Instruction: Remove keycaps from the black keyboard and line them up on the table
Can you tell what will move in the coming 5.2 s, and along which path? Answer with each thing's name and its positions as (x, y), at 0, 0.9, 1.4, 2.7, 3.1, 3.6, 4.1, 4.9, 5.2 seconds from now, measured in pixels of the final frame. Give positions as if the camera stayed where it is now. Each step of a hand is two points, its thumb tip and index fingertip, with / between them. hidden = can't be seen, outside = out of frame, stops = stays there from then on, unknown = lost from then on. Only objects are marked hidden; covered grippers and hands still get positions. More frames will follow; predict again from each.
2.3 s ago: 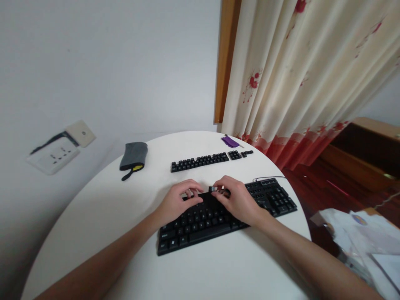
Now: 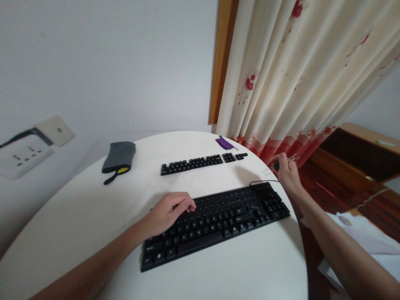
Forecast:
wire keycap puller: (277, 166) (279, 189) (284, 187) (208, 213) (211, 207) (207, 204) (203, 210) (258, 164) (254, 160)
black keycap: hidden hidden hidden (190, 209) (194, 207) (197, 204) (195, 208) (251, 164) (247, 162)
left hand: (192, 200)/(194, 212) (192, 200)/(194, 212) (192, 201)/(194, 213) (196, 214)/(198, 212) (192, 208)/(201, 207) (193, 204)/(197, 203) (194, 210)/(194, 206) (190, 196)/(194, 206) (190, 194)/(193, 205)
right hand: (280, 153)/(270, 166) (272, 184)/(274, 194) (281, 176)/(278, 188) (197, 211)/(195, 220) (201, 202)/(200, 211) (206, 202)/(198, 207) (197, 213)/(194, 209) (252, 165)/(251, 163) (249, 163)/(249, 160)

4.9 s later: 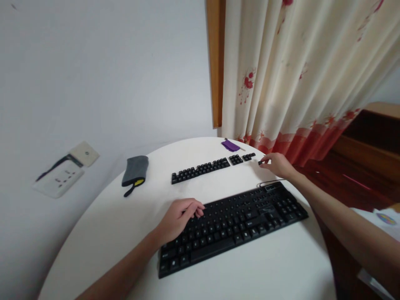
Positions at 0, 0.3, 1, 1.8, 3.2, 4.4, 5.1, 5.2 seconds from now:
wire keycap puller: (267, 163) (263, 159) (260, 156) (275, 160) (296, 189) (262, 155) stops
black keycap: (260, 163) (256, 161) (254, 156) stops
right hand: (261, 165)/(260, 163) (258, 163)/(257, 160) (256, 160)/(256, 158) (265, 159)/(268, 164) (289, 187)/(296, 194) (257, 160)/(263, 161) stops

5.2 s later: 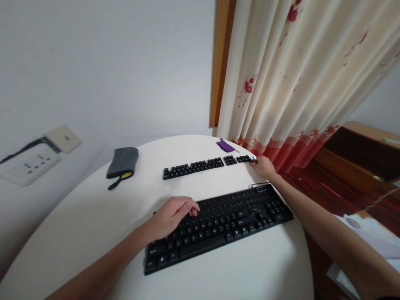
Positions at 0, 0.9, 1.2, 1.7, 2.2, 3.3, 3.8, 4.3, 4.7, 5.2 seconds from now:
wire keycap puller: (256, 159) (220, 165) (171, 209) (171, 221) (172, 226) (154, 241) (163, 233) (167, 220) (175, 208) (178, 207)
black keycap: hidden hidden hidden hidden hidden hidden hidden (151, 243) (161, 216) (164, 212)
left hand: (194, 203)/(199, 213) (170, 181)/(177, 191) (157, 225)/(155, 224) (147, 255)/(146, 250) (142, 250)/(147, 249) (145, 255)/(150, 247) (144, 246)/(152, 246) (146, 257)/(148, 246) (160, 220)/(165, 218) (165, 219)/(163, 219)
right hand: (251, 164)/(255, 165) (215, 153)/(206, 162) (164, 199)/(170, 211) (162, 216)/(170, 222) (151, 245)/(169, 239) (127, 265)/(154, 254) (137, 249)/(159, 252) (152, 219)/(156, 239) (171, 197)/(168, 214) (168, 200)/(168, 215)

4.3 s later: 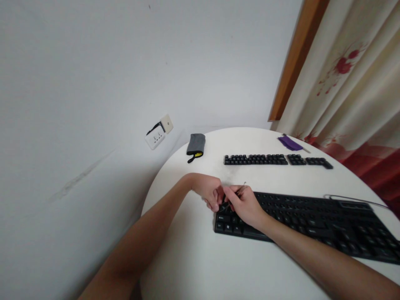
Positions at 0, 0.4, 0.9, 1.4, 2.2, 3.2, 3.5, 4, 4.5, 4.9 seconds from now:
wire keycap puller: (234, 193) (242, 186) (243, 186) (243, 183) (247, 182) (245, 185) stops
black keycap: (223, 206) (229, 188) (230, 186) (229, 183) (226, 168) (228, 166) stops
left hand: (216, 215)/(216, 208) (229, 191)/(230, 192) (231, 192)/(227, 192) (227, 188)/(233, 183) (227, 171)/(226, 167) (228, 167)/(229, 165) (226, 169)/(224, 159) stops
right hand: (224, 188)/(225, 205) (239, 176)/(234, 189) (236, 177)/(234, 190) (238, 175)/(235, 186) (241, 173)/(236, 185) (239, 175)/(234, 187) stops

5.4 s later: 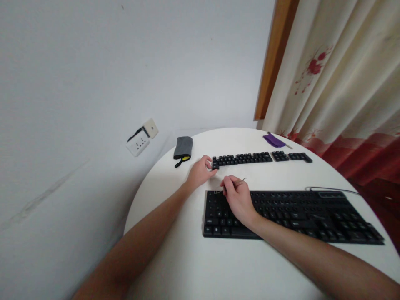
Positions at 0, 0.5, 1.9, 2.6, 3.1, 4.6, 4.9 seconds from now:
wire keycap puller: (233, 184) (236, 196) (242, 182) (246, 177) stops
black keycap: hidden hidden (224, 192) (232, 181) (226, 174) (222, 168) (222, 167)
left hand: (216, 170)/(212, 163) (215, 167)/(210, 162) (218, 167)/(220, 168) (235, 188)/(235, 179) (227, 178)/(228, 174) (225, 170)/(225, 169) (223, 169)/(224, 168)
right hand: (225, 176)/(222, 188) (226, 192)/(231, 206) (229, 177)/(229, 191) (236, 172)/(235, 182) stops

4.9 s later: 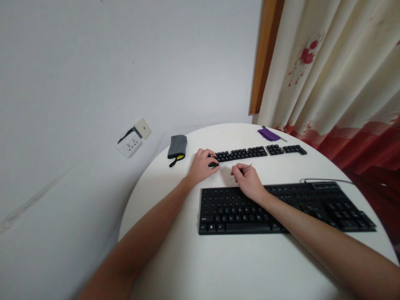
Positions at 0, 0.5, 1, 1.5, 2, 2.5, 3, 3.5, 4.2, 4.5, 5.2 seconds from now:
wire keycap puller: (241, 170) (241, 170) (240, 171) (241, 170) (241, 171) (241, 171) (242, 172) (241, 172) (237, 185) (234, 195) (228, 197)
left hand: (218, 166)/(218, 165) (218, 166)/(220, 157) (216, 166)/(218, 156) (214, 166)/(217, 156) (216, 166)/(217, 155) (215, 166)/(217, 155) (211, 164)/(219, 159) (215, 167)/(216, 149) (215, 164)/(220, 155) (215, 163)/(221, 158) (214, 163)/(221, 159)
right hand: (233, 167)/(232, 177) (233, 167)/(232, 177) (232, 167)/(232, 177) (233, 167)/(231, 177) (233, 167)/(231, 176) (232, 168)/(231, 177) (232, 167)/(232, 178) (231, 167)/(231, 179) (223, 184)/(231, 197) (217, 206)/(230, 211) (212, 206)/(227, 212)

